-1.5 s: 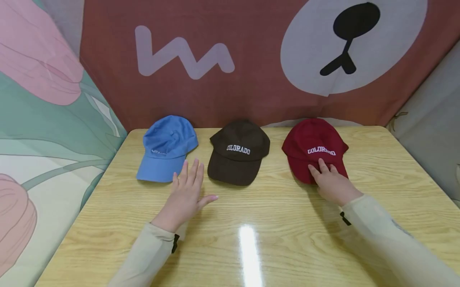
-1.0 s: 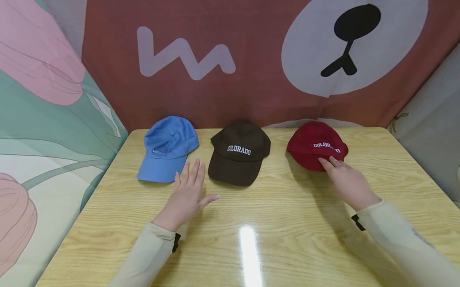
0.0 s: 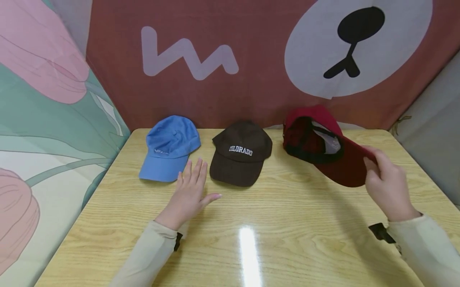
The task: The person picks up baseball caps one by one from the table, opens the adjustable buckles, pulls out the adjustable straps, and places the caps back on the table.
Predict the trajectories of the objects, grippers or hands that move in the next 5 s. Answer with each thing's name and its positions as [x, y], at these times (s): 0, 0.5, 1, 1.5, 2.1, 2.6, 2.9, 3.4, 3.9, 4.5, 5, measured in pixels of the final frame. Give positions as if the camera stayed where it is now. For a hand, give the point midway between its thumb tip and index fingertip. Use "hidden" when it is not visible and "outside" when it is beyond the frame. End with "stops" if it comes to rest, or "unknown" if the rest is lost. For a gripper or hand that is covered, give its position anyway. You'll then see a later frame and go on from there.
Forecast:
red baseball cap: [322, 144] [317, 145] [309, 146] [300, 147] [289, 148] [279, 152] [276, 156] [272, 160] [261, 161] [255, 159] [253, 156]
right hand: [368, 155] [365, 156] [360, 156] [354, 159] [346, 160] [342, 164] [342, 167] [338, 173] [327, 178] [302, 189] [297, 189]

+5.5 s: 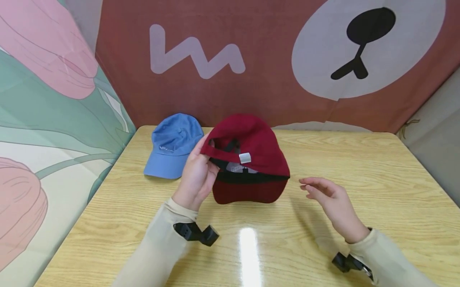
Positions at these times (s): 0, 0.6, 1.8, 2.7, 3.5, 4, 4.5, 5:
red baseball cap: [247, 157] [253, 155] [289, 157] [290, 155] [280, 161] [271, 162] [279, 147] [275, 148]
left hand: [216, 135] [221, 135] [244, 169] [255, 167] [258, 171] [260, 165] [258, 142] [261, 144]
right hand: [305, 183] [285, 170] [318, 143] [309, 142] [294, 149] [282, 152] [278, 138] [273, 139]

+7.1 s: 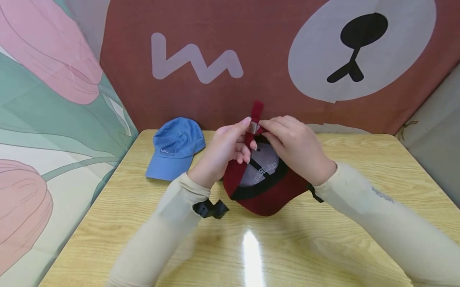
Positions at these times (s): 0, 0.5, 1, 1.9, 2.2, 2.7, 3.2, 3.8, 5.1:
red baseball cap: [264, 170] [262, 170] [254, 170] [256, 172] [256, 170] [256, 170] [257, 170] [262, 168] [265, 166]
left hand: [256, 127] [251, 128] [252, 127] [252, 128] [252, 128] [251, 128] [252, 128] [251, 129] [247, 132]
right hand: [263, 132] [266, 125] [266, 134] [270, 133] [271, 133] [273, 131] [276, 131] [281, 128] [286, 125]

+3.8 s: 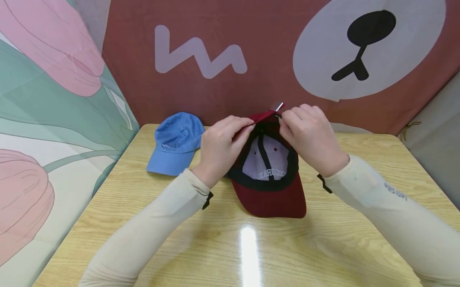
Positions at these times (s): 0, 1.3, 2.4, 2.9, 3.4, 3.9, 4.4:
red baseball cap: [267, 164] [270, 163] [271, 156] [271, 153] [267, 155] [259, 147] [252, 142]
left hand: [256, 125] [252, 127] [244, 138] [238, 140] [232, 140] [221, 139] [214, 138]
right hand: [287, 124] [292, 121] [294, 111] [295, 110] [289, 122] [288, 139] [306, 142]

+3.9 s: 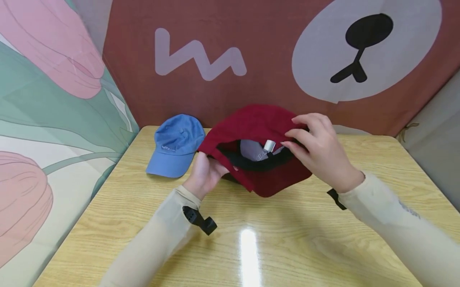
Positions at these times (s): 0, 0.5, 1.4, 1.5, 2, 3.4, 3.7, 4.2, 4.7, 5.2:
red baseball cap: [259, 148] [252, 143] [255, 132] [256, 133] [262, 134] [323, 134] [329, 135] [333, 137] [334, 138] [327, 142]
left hand: [221, 140] [214, 139] [209, 136] [210, 136] [217, 140] [226, 152] [226, 155] [228, 159] [230, 162] [232, 163]
right hand: [287, 141] [305, 144] [296, 157] [295, 158] [300, 162] [375, 161] [387, 158] [395, 155] [389, 153] [366, 157]

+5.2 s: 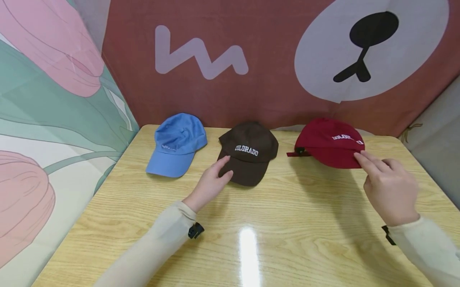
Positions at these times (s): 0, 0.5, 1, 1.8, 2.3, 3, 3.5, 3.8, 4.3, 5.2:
red baseball cap: [330, 143] [320, 148] [315, 155] stops
dark brown baseball cap: [248, 153] [248, 153] [248, 153] [248, 153] [248, 153] [248, 153] [248, 153] [248, 153] [248, 153] [248, 143]
left hand: [233, 163] [235, 167] [235, 168] [237, 170] [237, 170] [236, 171] [238, 176] [238, 177] [238, 173] [227, 160]
right hand: [370, 159] [342, 171] [325, 185] [323, 192] [325, 191] [330, 187] [329, 188] [327, 190] [324, 191] [318, 191]

